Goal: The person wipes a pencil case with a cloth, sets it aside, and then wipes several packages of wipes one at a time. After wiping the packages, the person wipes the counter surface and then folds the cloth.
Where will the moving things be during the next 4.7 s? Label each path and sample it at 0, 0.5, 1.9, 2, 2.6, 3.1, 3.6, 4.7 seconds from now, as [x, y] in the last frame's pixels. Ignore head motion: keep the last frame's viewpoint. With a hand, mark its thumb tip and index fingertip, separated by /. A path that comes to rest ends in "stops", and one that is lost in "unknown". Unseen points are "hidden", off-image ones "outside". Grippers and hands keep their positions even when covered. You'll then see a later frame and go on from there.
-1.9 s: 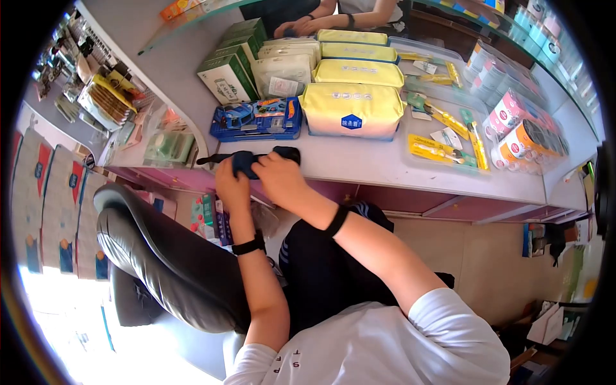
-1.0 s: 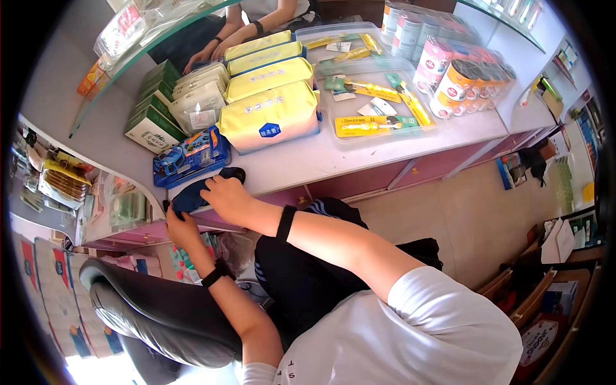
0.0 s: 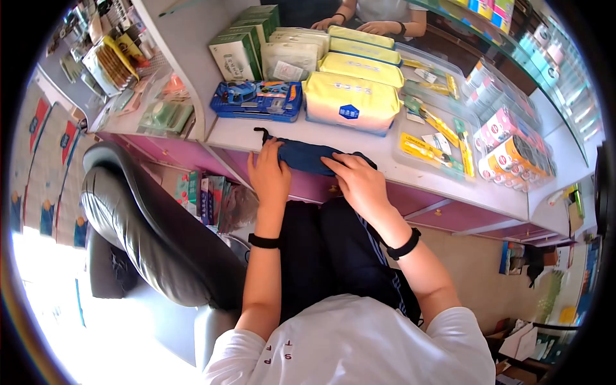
dark blue cloth with black trim: [310, 157] [240, 141] [246, 139] [245, 139] [246, 139] [247, 140] [248, 141] [211, 120]
left hand: [279, 159]/[280, 141] [220, 142]/[216, 128] [218, 137]/[209, 127] [219, 138]/[210, 129] [219, 138]/[211, 129] [219, 139]/[212, 130] [222, 144]/[210, 132] [194, 120]/[188, 103]
right hand: [342, 174]/[328, 157] [261, 150]/[248, 140] [375, 325]/[375, 330] [363, 302]/[379, 341] [375, 344]/[377, 313] [347, 326]/[350, 332] [270, 172]/[257, 144] [235, 142]/[218, 127]

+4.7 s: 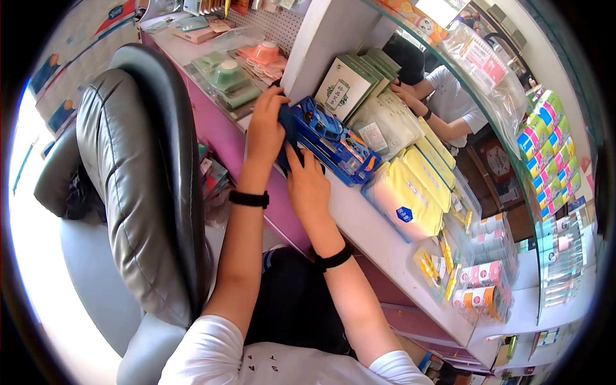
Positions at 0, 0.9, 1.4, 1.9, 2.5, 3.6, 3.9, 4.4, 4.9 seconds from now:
dark blue cloth with black trim: [288, 133] [317, 68] [286, 122] [269, 138] [292, 166] [300, 175] [300, 175] [304, 173] [301, 159]
left hand: [270, 117]/[281, 97] [284, 39]/[285, 17] [269, 99]/[270, 90] [246, 120]/[249, 105] [262, 154]/[264, 139] [270, 150]/[273, 136] [271, 150]/[275, 137] [273, 158]/[277, 143] [281, 148]/[290, 131]
right hand: [294, 171]/[289, 145] [324, 124]/[331, 86] [293, 155]/[293, 132] [282, 163]/[283, 144] [316, 189]/[316, 174] outside/[354, 377] outside/[354, 383] [332, 208]/[335, 182] [322, 193]/[312, 167]

